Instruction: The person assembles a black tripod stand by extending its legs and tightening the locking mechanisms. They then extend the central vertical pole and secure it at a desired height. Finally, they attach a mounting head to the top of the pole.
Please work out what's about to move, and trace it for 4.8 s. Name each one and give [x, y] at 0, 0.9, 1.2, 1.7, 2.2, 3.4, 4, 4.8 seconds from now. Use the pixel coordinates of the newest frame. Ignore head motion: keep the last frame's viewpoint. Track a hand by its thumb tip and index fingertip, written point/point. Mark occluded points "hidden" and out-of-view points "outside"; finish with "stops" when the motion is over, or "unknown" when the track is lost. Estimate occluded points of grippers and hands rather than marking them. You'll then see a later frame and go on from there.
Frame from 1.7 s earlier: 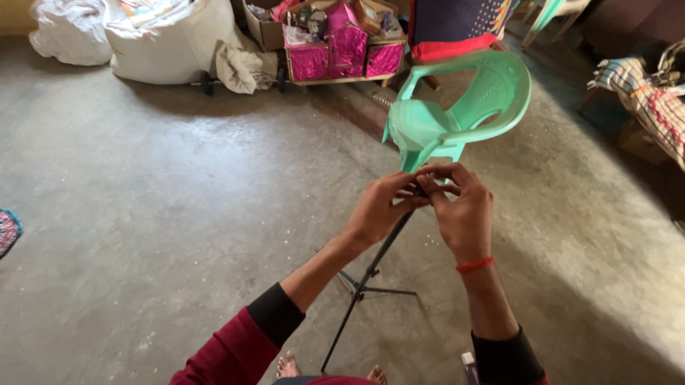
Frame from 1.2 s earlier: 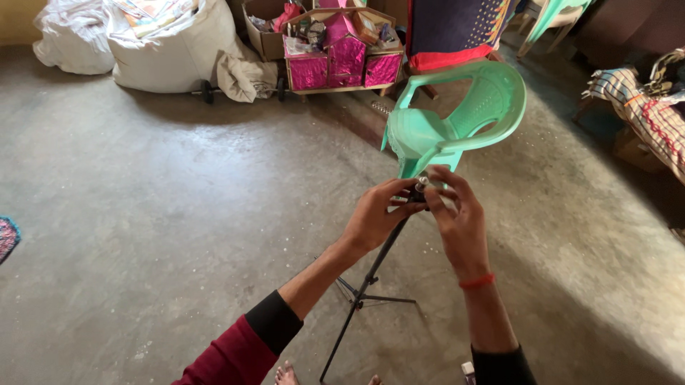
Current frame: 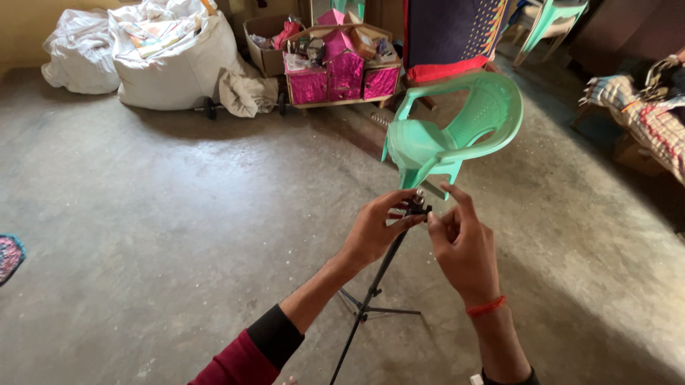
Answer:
right hand: [431, 218]/[439, 187] [434, 213]/[428, 222] [433, 213]/[427, 226] [425, 220]/[429, 208] [428, 210]/[427, 211] [426, 219]/[431, 202] [427, 219]/[431, 201] [421, 236]/[438, 217]

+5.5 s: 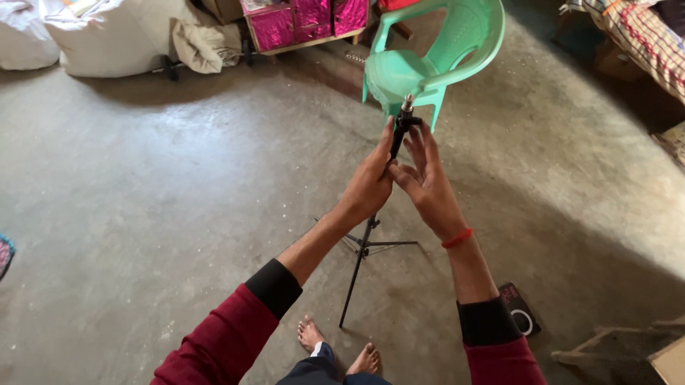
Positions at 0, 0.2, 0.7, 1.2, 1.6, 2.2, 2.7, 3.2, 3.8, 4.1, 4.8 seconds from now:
black tripod stand: [372, 217] [383, 218] [388, 217] [368, 219] [358, 233] [383, 200] [393, 205] [392, 209] [379, 199] [365, 211] [373, 190]
left hand: [389, 166]/[389, 115] [395, 166]/[398, 118] [401, 171]/[399, 125] [395, 171]/[396, 124] [389, 189]/[392, 146] [391, 194]/[391, 160] [399, 201]/[394, 173] [398, 211]/[389, 183] [379, 206]/[386, 179] [324, 216]/[337, 202] [287, 165]/[299, 160]
right hand: [396, 169]/[424, 120] [405, 169]/[435, 115] [419, 165]/[451, 114] [403, 168]/[434, 122] [395, 188]/[416, 154] [409, 205]/[407, 170] [417, 221]/[407, 187] [412, 228]/[404, 190] [381, 216]/[392, 185] [370, 212]/[389, 188] [393, 170]/[411, 174]

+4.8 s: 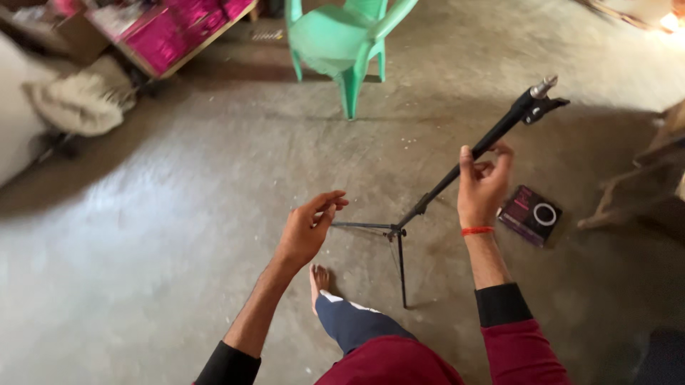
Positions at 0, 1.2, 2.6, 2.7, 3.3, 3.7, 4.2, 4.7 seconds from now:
black tripod stand: [445, 182] [429, 166] [426, 142] [427, 142] [418, 159] [418, 170] [420, 175] [432, 184]
left hand: [334, 207]/[343, 192] [301, 81]/[315, 82] [429, 65]/[433, 77] [441, 63]/[445, 75] [448, 71]/[451, 83] [450, 75]/[453, 86] [467, 82]/[471, 94] [502, 99]/[500, 110]
right hand: [464, 149]/[484, 143] [492, 152]/[498, 157] [443, 146]/[442, 155] [442, 147]/[441, 156] [435, 170]/[433, 180] [430, 181]/[427, 187] [431, 190]/[426, 201] [440, 229]/[428, 236]

